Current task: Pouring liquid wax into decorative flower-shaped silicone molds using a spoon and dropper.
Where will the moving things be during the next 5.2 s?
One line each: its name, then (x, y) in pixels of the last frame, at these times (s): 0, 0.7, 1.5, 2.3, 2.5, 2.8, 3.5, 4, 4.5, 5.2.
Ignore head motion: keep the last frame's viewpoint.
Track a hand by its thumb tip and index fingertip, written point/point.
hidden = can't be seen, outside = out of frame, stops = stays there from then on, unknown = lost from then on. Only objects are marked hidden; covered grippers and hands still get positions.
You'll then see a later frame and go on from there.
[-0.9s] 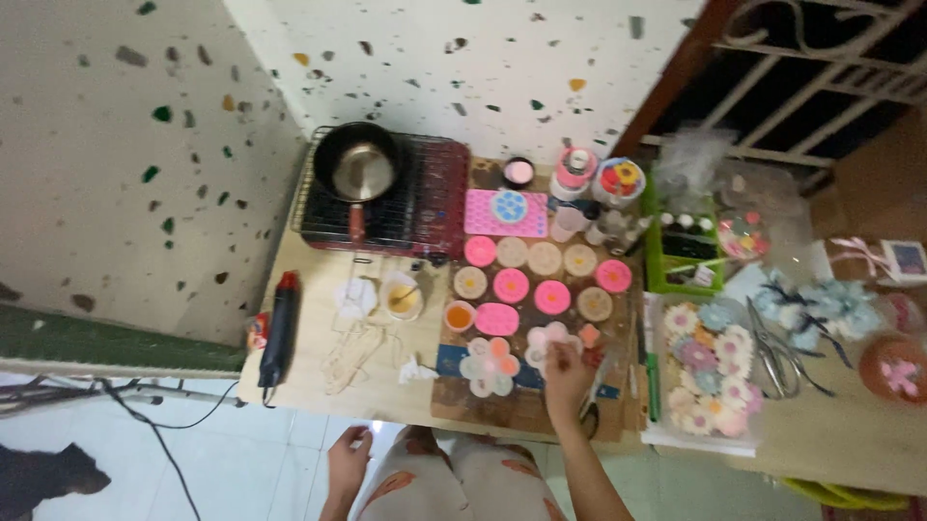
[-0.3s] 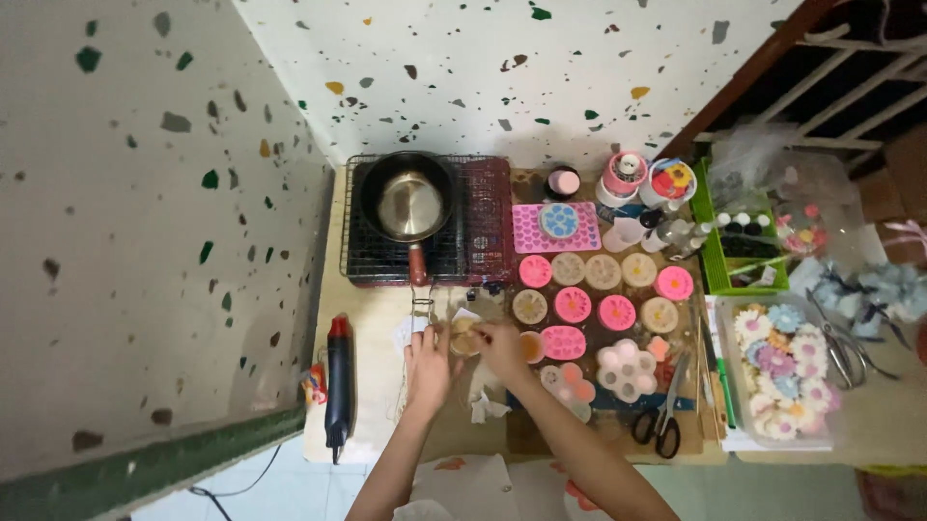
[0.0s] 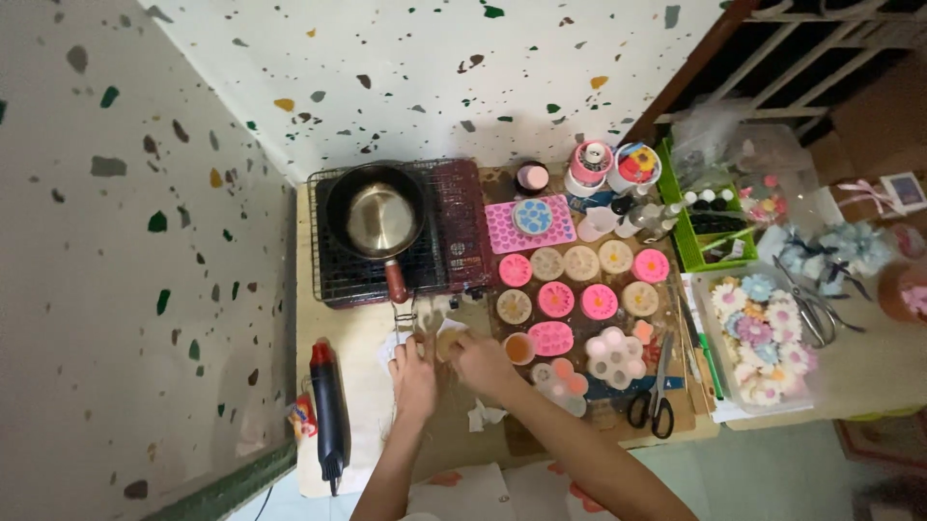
small metal spoon: (455, 343) (451, 336) (450, 347) (539, 348) (531, 351) (526, 345) (529, 342) (543, 347) (574, 350) hidden
left hand: (429, 365)/(429, 335) (428, 365)/(428, 343) (426, 358)/(419, 340) (479, 379)/(474, 355) (510, 393)/(510, 353) (510, 396)/(510, 347) (507, 402)/(508, 350) (506, 399)/(507, 351) (574, 408)/(567, 363) (884, 494)/outside
right hand: (452, 355)/(451, 349) (451, 351)/(452, 343) (452, 355)/(451, 346) (546, 360)/(548, 351) (531, 360)/(532, 351) (527, 355)/(529, 347) (532, 353)/(533, 343) (538, 355)/(548, 335) (655, 427)/(628, 427) outside/(897, 516)

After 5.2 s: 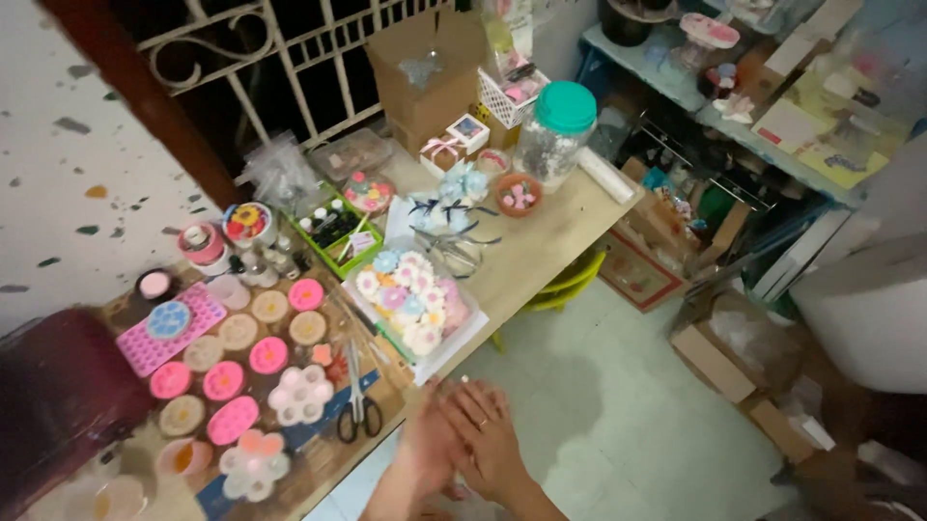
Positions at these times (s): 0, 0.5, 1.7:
clear plastic jar with teal lid: (553, 135) (553, 135) (583, 119)
left hand: (435, 383)/(482, 381) (540, 305)/(528, 267) (593, 150)/(549, 108)
right hand: (447, 438)/(446, 394) (540, 270)/(506, 281) (598, 127)/(573, 107)

